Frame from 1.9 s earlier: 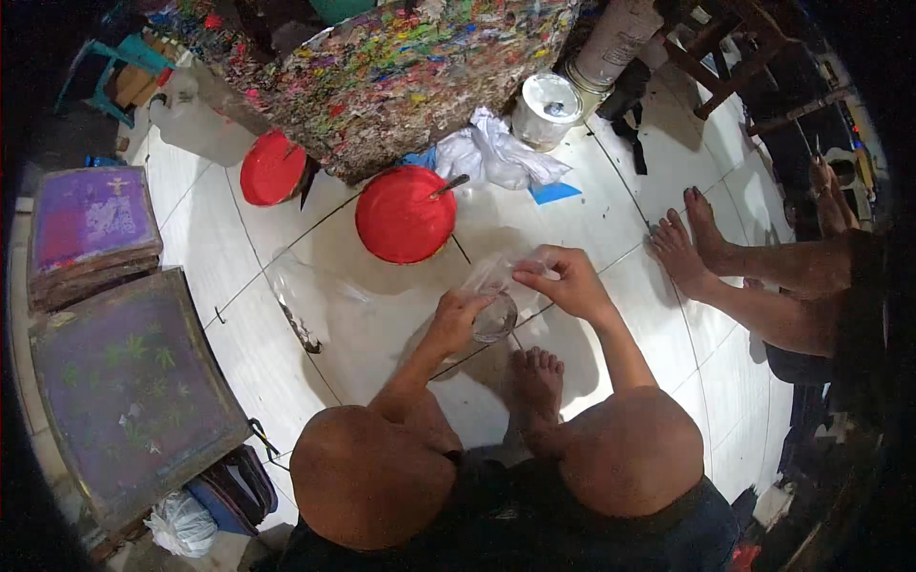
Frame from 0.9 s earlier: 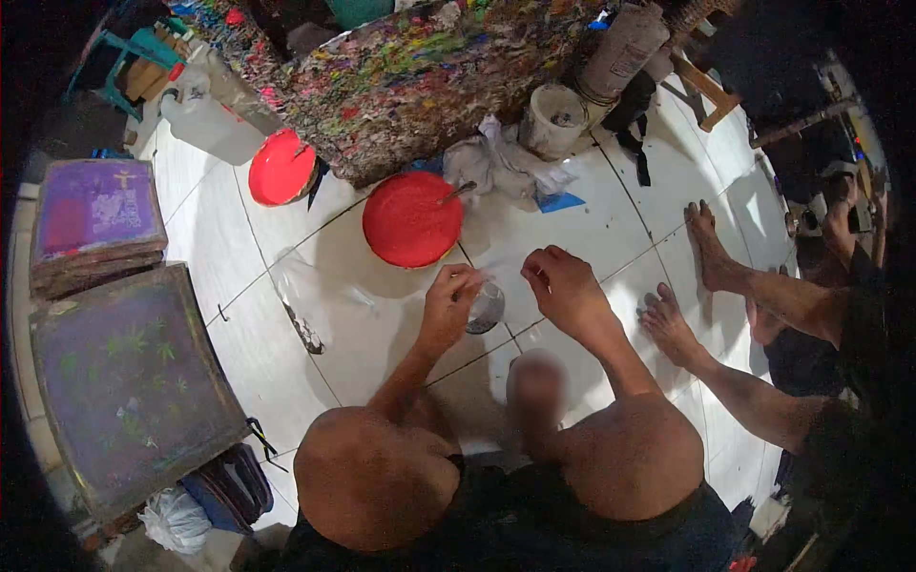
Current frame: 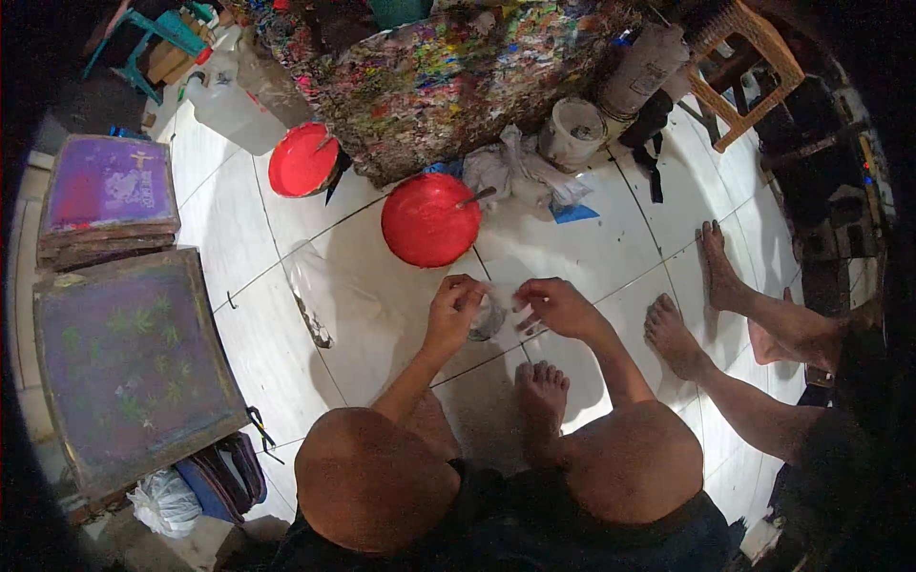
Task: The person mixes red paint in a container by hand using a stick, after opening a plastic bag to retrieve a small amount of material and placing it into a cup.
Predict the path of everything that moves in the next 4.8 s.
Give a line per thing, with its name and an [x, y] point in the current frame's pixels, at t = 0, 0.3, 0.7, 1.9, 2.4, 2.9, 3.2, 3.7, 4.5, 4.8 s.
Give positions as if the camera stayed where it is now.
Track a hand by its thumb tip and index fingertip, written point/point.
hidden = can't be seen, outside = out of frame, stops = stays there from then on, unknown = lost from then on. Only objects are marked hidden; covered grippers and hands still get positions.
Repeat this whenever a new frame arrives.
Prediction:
clear plastic cup: [485, 316] [487, 316] [474, 310] [482, 306] [468, 288] [460, 282] [475, 280] [486, 292] [451, 295] [463, 303]
clear plastic bag: [495, 303] [487, 310] [473, 305] [482, 302] [471, 285] [463, 280] [476, 278] [485, 290] [457, 292] [467, 301]
left hand: [480, 289]/[479, 286] [482, 297]/[477, 288] [488, 301]/[484, 281] [465, 281]/[475, 273] [431, 265]/[453, 252] [418, 261]/[435, 245] [428, 265]/[444, 254] [451, 291]/[452, 274] [426, 281]/[444, 275] [440, 276]/[456, 273]
right hand: [519, 313]/[511, 304] [483, 335]/[482, 286] [472, 336]/[481, 289] [472, 335]/[487, 284] [483, 304]/[500, 281] [497, 291]/[492, 293] [503, 300]/[503, 292] [517, 300]/[518, 291] [489, 281]/[482, 286] [498, 280]/[493, 275]

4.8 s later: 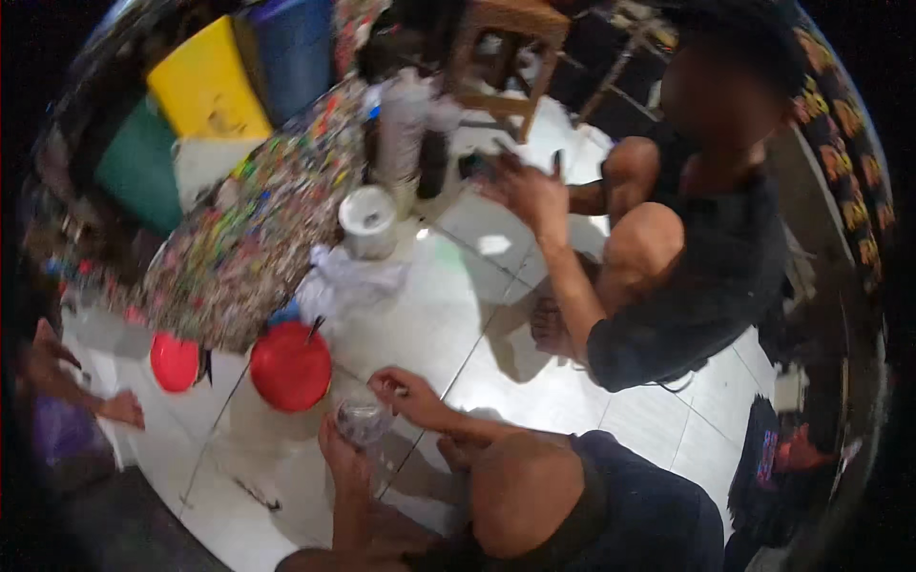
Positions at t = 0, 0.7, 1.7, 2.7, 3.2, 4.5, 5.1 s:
clear plastic cup: [362, 422] [386, 416] [376, 408] [368, 408] [380, 419] [425, 372] [384, 413]
clear plastic bag: [364, 419] [381, 412] [375, 406] [367, 406] [377, 415] [420, 378] [382, 412]
left hand: [330, 410]/[342, 400] [342, 411]/[359, 408] [331, 412]/[346, 403] [331, 406]/[336, 395] [337, 409]/[346, 400] [352, 423]/[349, 416] [408, 432]/[360, 388]
right hand: [377, 389]/[373, 387] [392, 398]/[399, 391] [403, 399]/[398, 394] [395, 397]/[392, 389] [386, 388]/[384, 386] [434, 396]/[406, 343] [403, 415]/[388, 395]

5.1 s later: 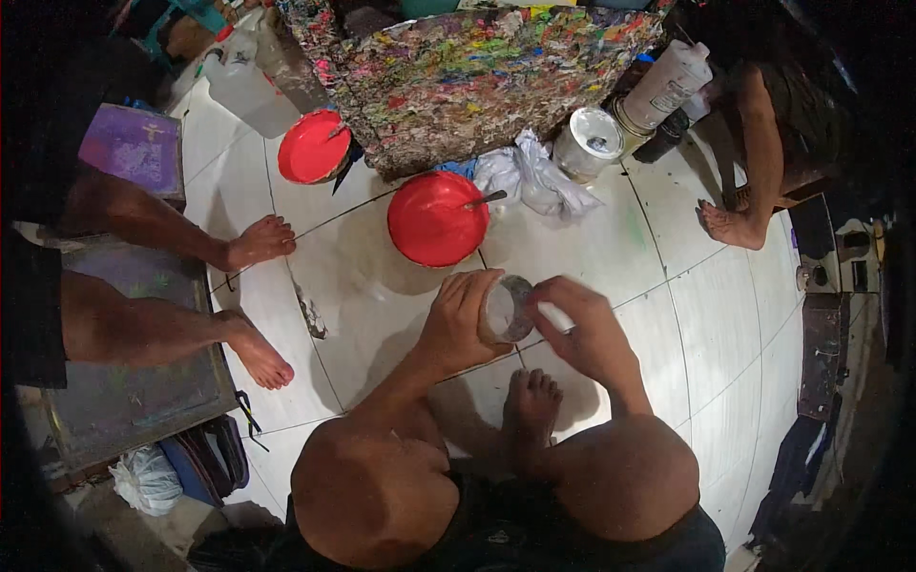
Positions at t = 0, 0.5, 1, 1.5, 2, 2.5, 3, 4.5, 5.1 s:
clear plastic cup: [507, 310] [396, 300] [398, 311] [427, 349] [446, 360] [442, 355] [420, 346] [436, 342] [444, 346]
clear plastic bag: [508, 307] [397, 296] [398, 307] [427, 345] [446, 357] [442, 353] [419, 344] [436, 338] [443, 342]
large bowl of red paint: [438, 219] [438, 219] [452, 255] [444, 268] stops
metal stirring stick: [485, 199] [485, 199] [495, 252] [485, 255] [493, 289] [497, 282] [480, 264] [481, 290] [485, 291]
left hand: [512, 341]/[503, 273] [413, 332]/[403, 273] [408, 346]/[407, 283] [431, 383]/[434, 325] [455, 393]/[454, 332] [452, 390]/[445, 324] [434, 380]/[425, 316] [447, 375]/[433, 310] [454, 380]/[455, 320]
right hand: [529, 324]/[528, 297] [507, 221]/[510, 230] [509, 254]/[509, 250] [514, 266]/[515, 265] [508, 298]/[514, 301] [507, 278]/[518, 290] [538, 258]/[553, 268] [512, 289]/[508, 287] [515, 297]/[519, 300]

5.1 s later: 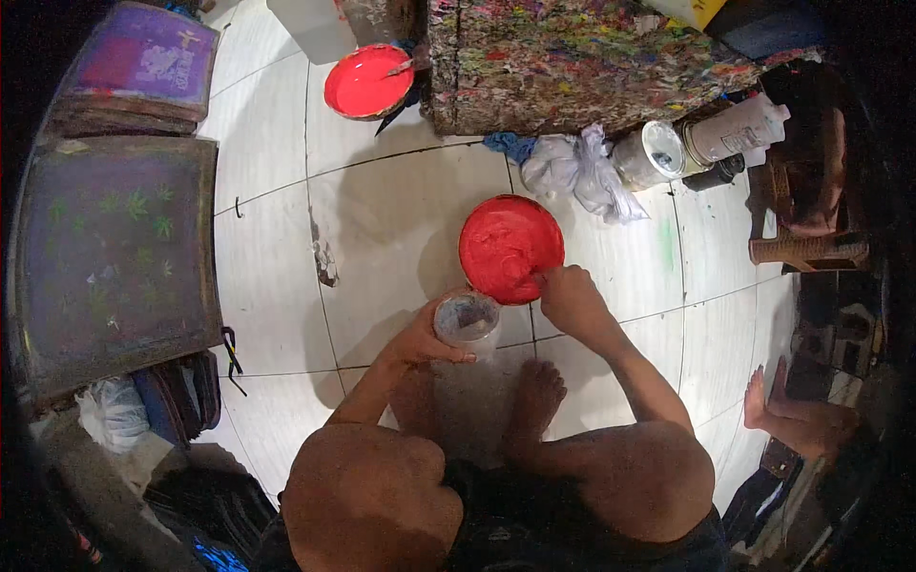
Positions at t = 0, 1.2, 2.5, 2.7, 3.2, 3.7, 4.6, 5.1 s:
clear plastic cup: [467, 323] [474, 328] [481, 320] [482, 317] [484, 312] [506, 332] [529, 342] [546, 346]
clear plastic bag: [467, 319] [476, 329] [482, 320] [483, 317] [486, 313] [509, 334] [531, 347] [548, 351]
metal stirring stick: [531, 276] [543, 277] [527, 233] [562, 220] [574, 229] [588, 224] [594, 259] [574, 302]
left hand: [471, 362]/[482, 298] [480, 366]/[483, 300] [483, 359]/[483, 284] [487, 355]/[489, 279] [492, 352]/[487, 267] [508, 367]/[514, 299] [525, 379]/[544, 321] [542, 380]/[560, 323]
right hand: [547, 287]/[549, 290] [551, 293]/[555, 293] [547, 243]/[543, 242] [576, 235]/[577, 235] [584, 240]/[582, 243] [604, 237]/[601, 232] [616, 273]/[614, 265] [578, 310]/[578, 312]

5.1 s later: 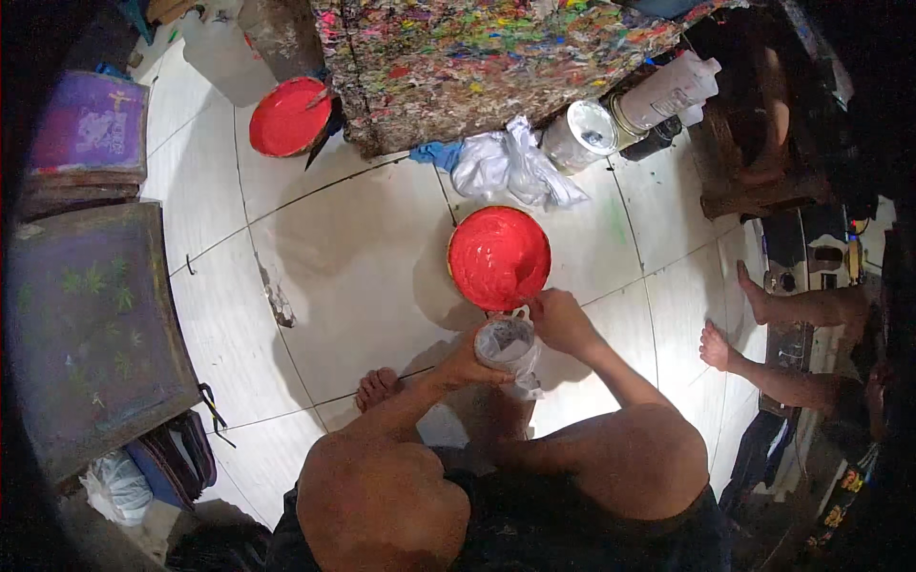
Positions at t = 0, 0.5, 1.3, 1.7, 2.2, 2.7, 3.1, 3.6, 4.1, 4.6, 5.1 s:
clear plastic cup: [507, 346] [501, 342] [445, 336] [415, 298] [418, 327] [419, 343] [416, 323] [406, 246] [385, 201] [471, 262] [503, 271]
clear plastic bag: [510, 350] [504, 346] [445, 335] [415, 295] [417, 323] [418, 339] [415, 318] [406, 243] [387, 194] [473, 258] [503, 271]
large bowl of red paint: [498, 257] [498, 257] [498, 257] [498, 257] [471, 294] [463, 328] [462, 320] [561, 298] hidden hidden [741, 547]
metal stirring stick: [527, 297] [548, 249] [534, 241] [529, 233] [525, 250] [535, 270] [558, 243] [634, 175] [691, 194] [750, 221] [751, 239]
left hand: [509, 380]/[517, 321] [501, 377]/[511, 317] [448, 362]/[448, 302] [423, 329]/[421, 274] [426, 353]/[430, 302] [427, 350]/[435, 294] [416, 352]/[427, 285] [407, 319]/[443, 209] [351, 285]/[449, 167] [453, 315]/[494, 239] [504, 328]/[528, 233]
right hand: [533, 305]/[533, 306] [557, 257]/[554, 251] [540, 250]/[530, 239] [526, 228]/[537, 236] [513, 245]/[505, 255] [512, 256]/[488, 258] [528, 227]/[499, 226] [606, 165]/[563, 158] [693, 152]/[651, 142] [717, 209]/[680, 218] [715, 239]/[682, 233]

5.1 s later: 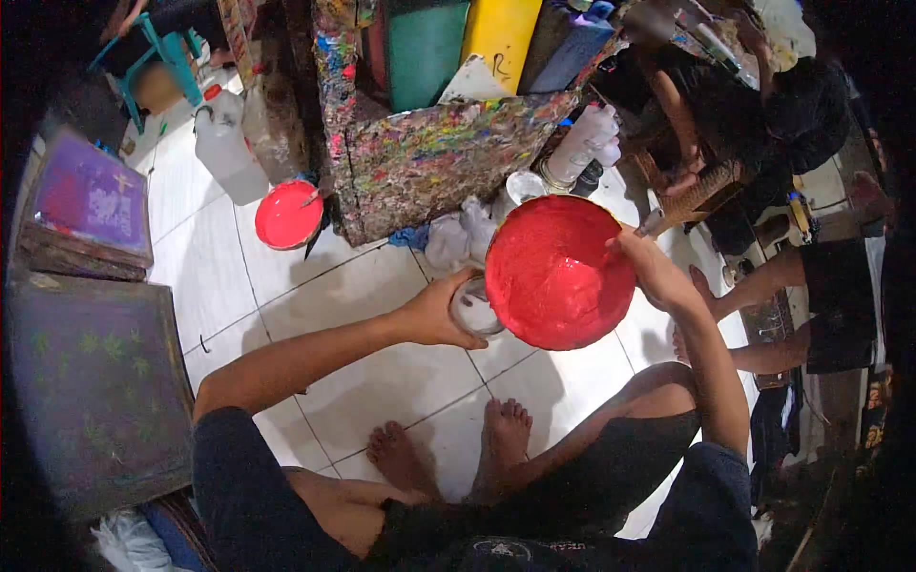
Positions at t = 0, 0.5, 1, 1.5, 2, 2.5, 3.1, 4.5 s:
clear plastic cup: [477, 306] [490, 306] [493, 297] [495, 296] [492, 297] [493, 295] [497, 293] [500, 291]
clear plastic bag: [477, 306] [490, 306] [493, 297] [495, 296] [492, 297] [493, 295] [497, 293] [500, 291]
large bowl of red paint: [560, 272] [562, 262] [556, 259] [553, 257] [550, 257] [553, 255] [553, 251] [562, 244]
metal stirring stick: [646, 225] [636, 217] [633, 212] [631, 209] [631, 208] [635, 205] [635, 202] [629, 199]
left hand: [485, 347]/[489, 276] [500, 345]/[503, 279] [505, 337]/[506, 271] [504, 334]/[504, 272] [502, 334]/[501, 269] [506, 330]/[506, 264] stops
right hand: [615, 234]/[596, 241] [611, 227]/[590, 212] [605, 225]/[587, 201] [599, 224]/[583, 195] [601, 224]/[582, 196] [604, 223]/[585, 195] [604, 219]/[591, 186] [601, 219]/[598, 175]

